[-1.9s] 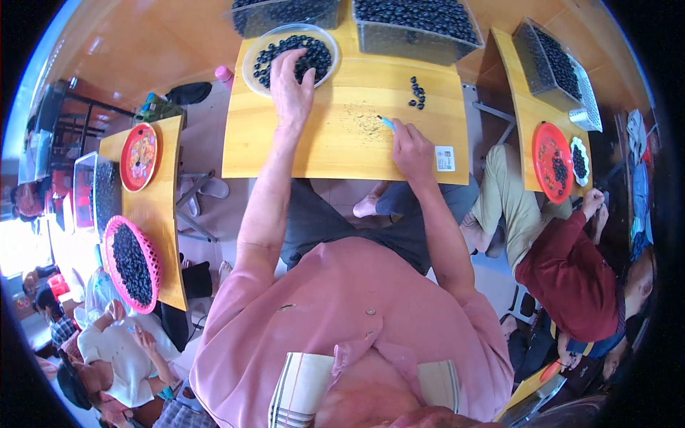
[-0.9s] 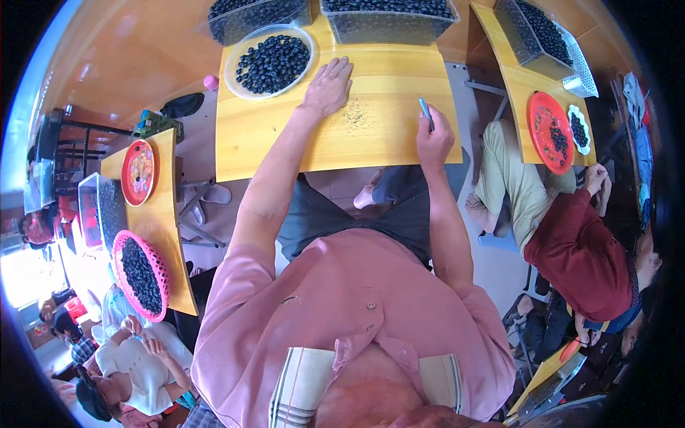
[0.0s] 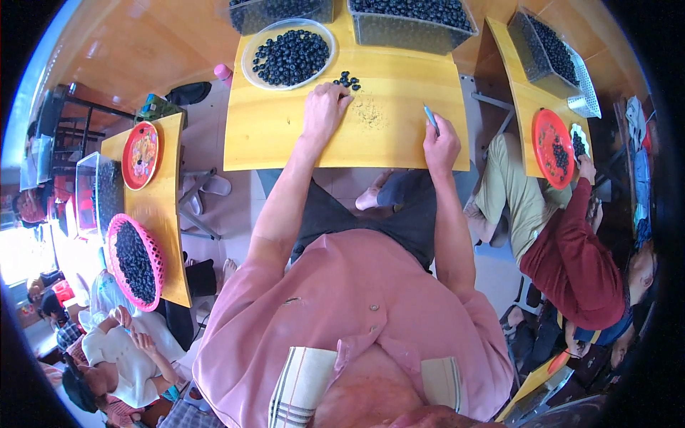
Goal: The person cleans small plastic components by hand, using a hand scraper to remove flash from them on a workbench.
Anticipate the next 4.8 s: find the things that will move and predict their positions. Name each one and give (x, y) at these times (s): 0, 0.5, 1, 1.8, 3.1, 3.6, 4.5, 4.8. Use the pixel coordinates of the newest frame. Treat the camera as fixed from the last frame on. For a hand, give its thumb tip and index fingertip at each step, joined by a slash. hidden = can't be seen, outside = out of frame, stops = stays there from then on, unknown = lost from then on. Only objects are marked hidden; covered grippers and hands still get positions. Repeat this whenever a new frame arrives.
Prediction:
light blue hand scraper: (430, 117) (415, 123) (408, 121) (376, 120) (382, 112) stops
small black plastic component: (342, 96) (339, 108) (347, 111) (358, 114) (361, 115) hidden hidden hidden
small black plastic component: (336, 82) (336, 82) (336, 82) (336, 82) (336, 82) (336, 82) (342, 99) (351, 109)
left hand: (350, 98)/(345, 93) (341, 112)/(337, 104) (352, 113)/(350, 108) (360, 118)/(359, 108) (362, 118)/(356, 102) (308, 66)/(305, 55) (348, 104)/(341, 97) (356, 113)/(349, 106)
right hand: (431, 121)/(433, 114) (420, 130)/(421, 121) (411, 126)/(412, 118) (384, 128)/(381, 117) (392, 125)/(389, 111) stops

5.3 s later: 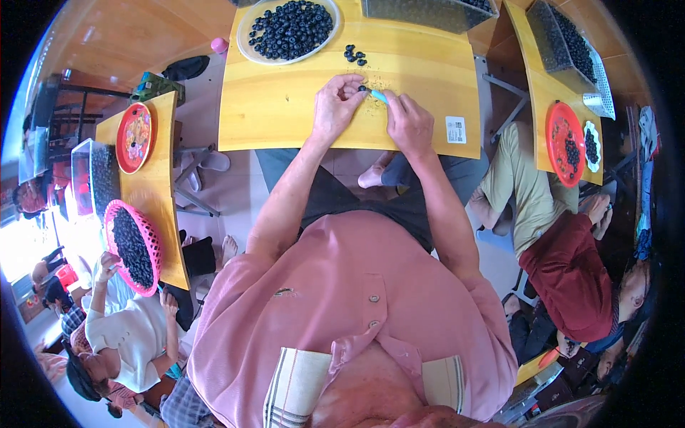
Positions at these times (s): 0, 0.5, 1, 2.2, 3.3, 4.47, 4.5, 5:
small black plastic component: (351, 59) (351, 59) (351, 59) (352, 62) (365, 91) (365, 92) (366, 91) (346, 73)
left hand: (364, 93)/(360, 81) (366, 97)/(363, 82) (368, 94)/(361, 81) (354, 69)/(351, 61) (366, 95)/(363, 82) (367, 98)/(362, 81) (367, 97)/(362, 80) (345, 75)/(344, 67)

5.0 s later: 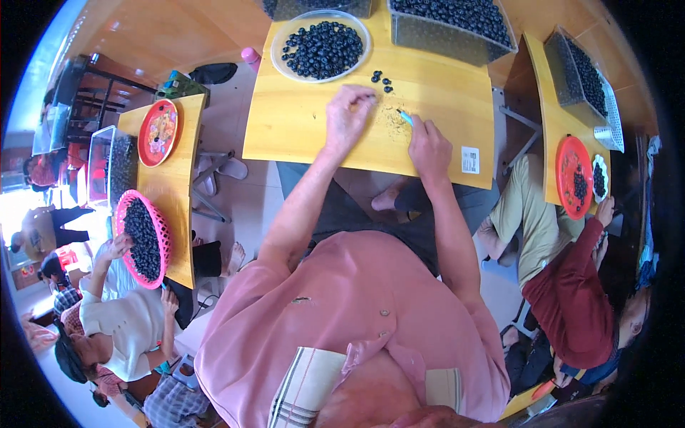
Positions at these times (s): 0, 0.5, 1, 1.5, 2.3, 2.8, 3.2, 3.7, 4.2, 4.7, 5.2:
small black plastic component: (375, 79) (375, 79) (370, 84) (383, 111) (387, 114) (388, 115) (389, 116) (370, 94) hidden hidden hidden
small black plastic component: (387, 90) (387, 90) (387, 90) (387, 90) (387, 90) (387, 90) (387, 90) (387, 90) (387, 90) (384, 90) (368, 96)
left hand: (370, 98)/(369, 90) (374, 79)/(370, 71) (373, 88)/(364, 83) (385, 114)/(381, 102) (387, 118)/(384, 104) (388, 120)/(385, 104) (389, 120)/(384, 105) (368, 97)/(367, 89) (384, 89)/(382, 79) (385, 96)/(381, 88) (369, 101)/(371, 92)

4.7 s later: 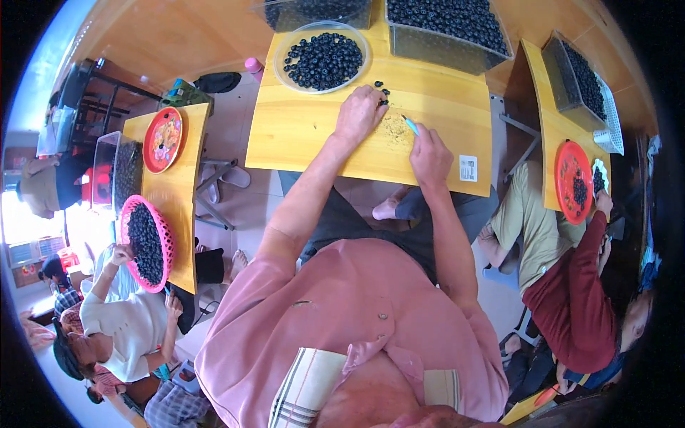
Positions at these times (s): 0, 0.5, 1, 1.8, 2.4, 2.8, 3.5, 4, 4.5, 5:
light blue hand scraper: (412, 126) (411, 126) (408, 126) (408, 127) (405, 128) (399, 132) (403, 124) stops
small black plastic component: (383, 102) (368, 108) (369, 111) (378, 117) (384, 122) (387, 124) (387, 123) hidden hidden hidden
small black plastic component: (385, 92) (385, 92) (385, 92) (385, 92) (385, 92) (385, 92) (385, 92) (385, 92) (385, 92) (368, 100)
left hand: (385, 107)/(381, 99) (370, 112)/(372, 104) (375, 114)/(373, 107) (364, 121)/(369, 116) (385, 125)/(381, 114) (388, 129)/(384, 113) (388, 128)/(384, 116) (338, 58)/(336, 48) (383, 98)/(382, 90) (369, 105)/(363, 100)

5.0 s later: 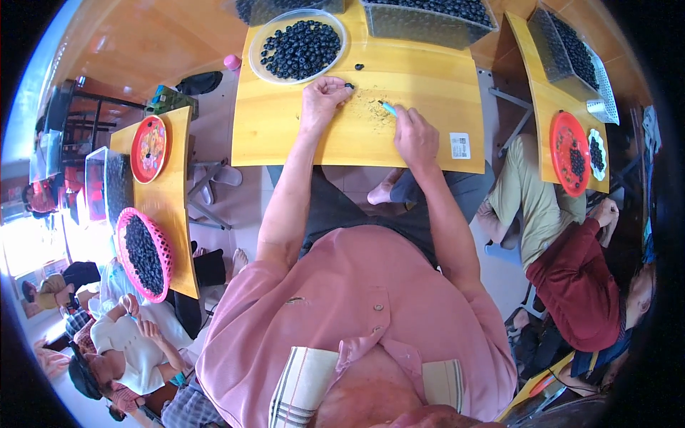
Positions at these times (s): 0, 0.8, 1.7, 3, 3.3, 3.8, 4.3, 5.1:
small black plastic component: (349, 86) (368, 105) (372, 109) hidden hidden hidden hidden hidden
small black plastic component: (359, 66) (359, 66) (359, 66) (359, 67) (358, 77) (365, 104) (366, 106) (371, 109)
left hand: (351, 90)/(345, 86) (371, 110)/(366, 94) (373, 115)/(369, 99) (362, 72)/(353, 70) (362, 82)/(356, 73) (367, 107)/(365, 99) (370, 111)/(366, 96) (372, 114)/(369, 97)

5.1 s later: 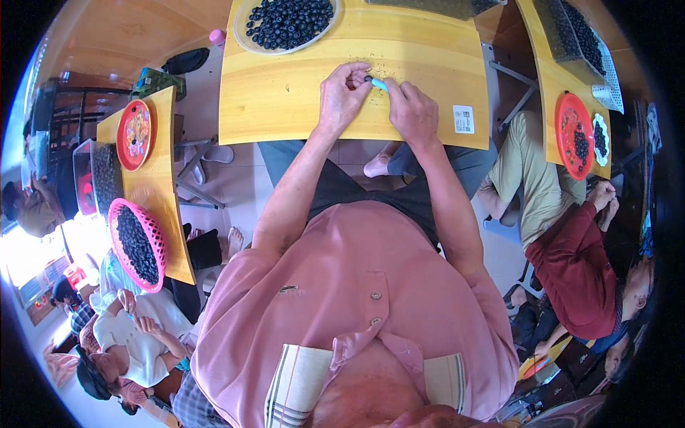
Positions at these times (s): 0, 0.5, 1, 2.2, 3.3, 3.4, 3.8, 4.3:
round translucent plastic bowl: (288, 19) (288, 19) (288, 19) (288, 19) (286, 21) (281, 26) (273, 28) outside
heap of black plastic components: (290, 21) (290, 21) (290, 21) (290, 21) (289, 24) (283, 29) (275, 31) outside
left hand: (369, 84)/(366, 66) (370, 82)/(364, 67) (370, 83)/(367, 72) (368, 82)/(364, 71) (248, 43)/(242, 50) (240, 46)/(240, 49) (228, 48)/(222, 35) outside

